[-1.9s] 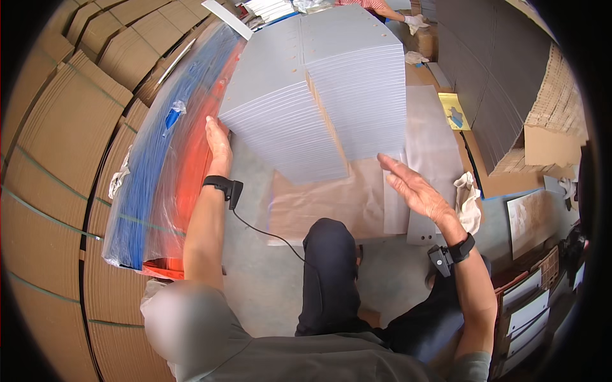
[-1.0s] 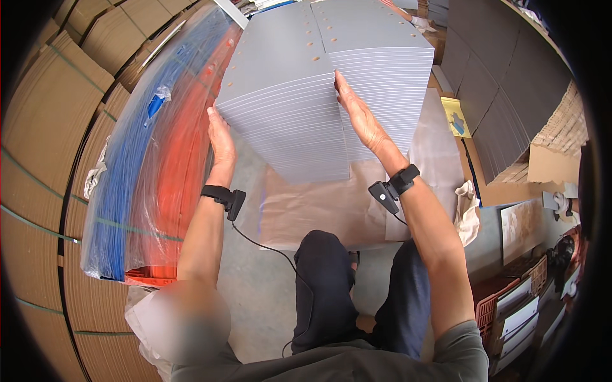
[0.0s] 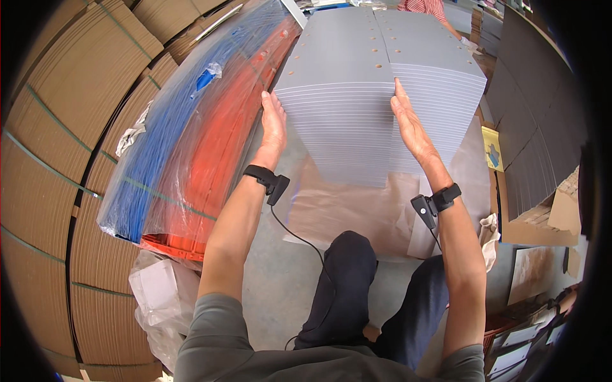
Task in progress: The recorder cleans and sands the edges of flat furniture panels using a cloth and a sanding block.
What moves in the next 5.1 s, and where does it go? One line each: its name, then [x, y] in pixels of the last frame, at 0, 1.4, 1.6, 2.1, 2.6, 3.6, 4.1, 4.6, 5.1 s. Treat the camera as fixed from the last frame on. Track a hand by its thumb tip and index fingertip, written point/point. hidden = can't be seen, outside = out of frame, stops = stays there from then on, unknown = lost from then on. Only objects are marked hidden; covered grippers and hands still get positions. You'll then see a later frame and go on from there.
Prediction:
off-white cloth rag: [489, 239] [489, 239] [490, 238] [505, 256] outside outside outside [479, 356] [487, 250]
small bunch of grey panels: [422, 239] [422, 239] [422, 239] [422, 239] [422, 239] [422, 239] [437, 227] [418, 214] [374, 204]
right hand: [393, 99]/[397, 83] [487, 245]/[494, 243] [476, 245]/[495, 240] [496, 272]/[498, 268] [479, 376]/[487, 364] outside/[487, 379] outside/[487, 375] [491, 347]/[501, 335] [486, 248]/[490, 232]

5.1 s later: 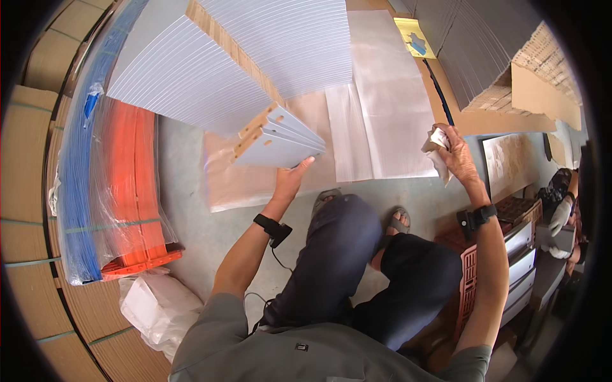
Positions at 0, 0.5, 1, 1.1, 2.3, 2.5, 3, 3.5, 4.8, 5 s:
off-white cloth rag: [438, 151] [337, 82] [366, 105] [411, 92] [397, 195] stops
small bunch of grey panels: [277, 141] [275, 182] [264, 171] [273, 153] [347, 122] [353, 124] [354, 125] [354, 128] [336, 109] [339, 105]
left hand: [312, 159]/[308, 149] [304, 200]/[299, 191] [294, 188]/[288, 180] [303, 177]/[300, 168] [317, 127]/[304, 113] [321, 125]/[317, 118] [315, 124]/[314, 118] [317, 140]/[311, 119] [310, 121]/[317, 124] [311, 117]/[319, 122]
right hand: [438, 149]/[437, 129] [342, 86]/[335, 72] [371, 103]/[364, 91] [398, 114]/[394, 104] [355, 139]/[357, 125] [359, 142]/[359, 120] [375, 161]/[403, 127] [382, 152]/[400, 130] [373, 98]/[374, 106] [375, 94]/[377, 103]

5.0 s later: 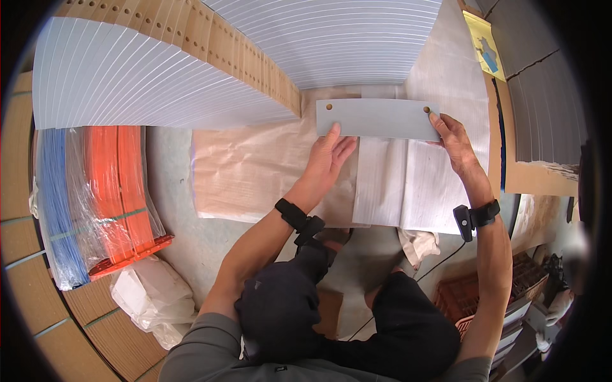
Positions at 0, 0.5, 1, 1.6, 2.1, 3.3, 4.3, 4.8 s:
small bunch of grey panels: [378, 118] [357, 103] stops
left hand: [335, 125]/[344, 128] [321, 113]/[327, 115] [322, 110]/[327, 118] [321, 110]/[326, 122] [303, 114]/[309, 126] [318, 130]/[309, 119] [304, 130]/[294, 120] [299, 127]/[301, 122]
right hand: [430, 114]/[425, 119] [406, 95]/[404, 102] [404, 95]/[402, 103] [398, 91]/[400, 101] [413, 125]/[413, 123] [403, 131]/[407, 105] [431, 134]/[427, 122] [439, 248]/[448, 241]

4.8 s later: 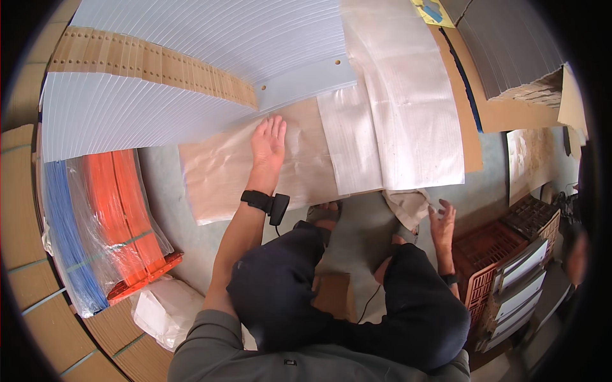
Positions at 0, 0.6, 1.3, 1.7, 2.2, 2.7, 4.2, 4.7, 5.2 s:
off-white cloth rag: [408, 206] [404, 206] [444, 283] outside outside [37, 209] outside outside outside
left hand: [266, 121]/[269, 117] [288, 197]/[299, 183] [291, 305]/[284, 272] [296, 335]/[274, 309] outside [32, 243]/[27, 207] outside/[430, 381] [426, 372]/[440, 356] [453, 353]/[457, 343]
right hand: [434, 207]/[443, 199] [418, 210]/[420, 201] [450, 276]/[443, 271] [458, 365]/[458, 361] outside outside/[420, 363] outside/[409, 346] outside [444, 368]/[463, 350]

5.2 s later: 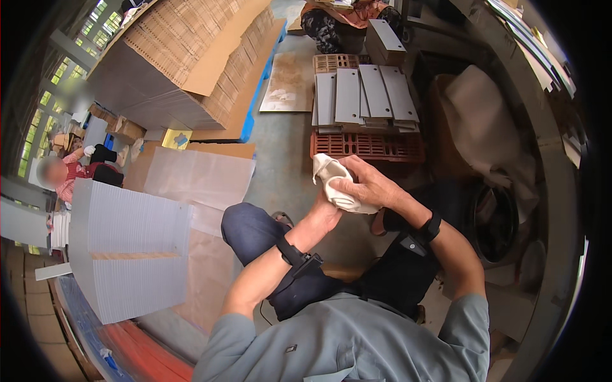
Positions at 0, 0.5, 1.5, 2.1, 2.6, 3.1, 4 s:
off-white cloth rag: [338, 183] [402, 124] [383, 121] [334, 139] [370, 136] [345, 162] [335, 148]
grey panel with two holes: [326, 98] [322, 100] [301, 103] [340, 131] [316, 135] [321, 125] [312, 133]
left hand: [339, 174]/[347, 170] [321, 128]/[311, 132] [280, 129]/[281, 131] [298, 164]/[299, 163] [268, 183]/[270, 179] [273, 179]/[275, 175] [286, 149]/[320, 148]
right hand: [335, 184]/[335, 163] [416, 106]/[405, 105] [390, 101]/[385, 106] [329, 123]/[333, 112] [372, 106]/[367, 115] [330, 130]/[323, 125] [319, 144]/[337, 114]

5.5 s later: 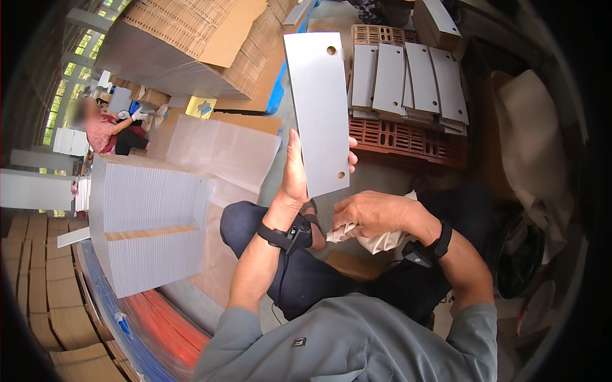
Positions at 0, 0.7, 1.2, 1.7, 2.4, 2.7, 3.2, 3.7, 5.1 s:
off-white cloth rag: [378, 236] [351, 195] [345, 143] [348, 230] [351, 216] [359, 185] [344, 174] [349, 178] [305, 164]
grey panel with two holes: [320, 113] [341, 123] [352, 135] [304, 118] [265, 99] [254, 99] [260, 96] [272, 95] [322, 109]
left hand: [287, 129]/[345, 131] [308, 139]/[350, 137] [318, 138]/[360, 144] [275, 130]/[327, 122] [241, 116]/[285, 93] [230, 118]/[276, 90] [236, 121]/[287, 91] [248, 122]/[300, 95] [295, 126]/[342, 116]
right hand: [348, 237]/[336, 229] [335, 176]/[328, 168] [346, 140]/[343, 125] [342, 229]/[343, 216] [339, 204]/[328, 194] [362, 169]/[358, 153] [336, 153]/[332, 133] [336, 157]/[331, 135] [319, 196]/[302, 160]

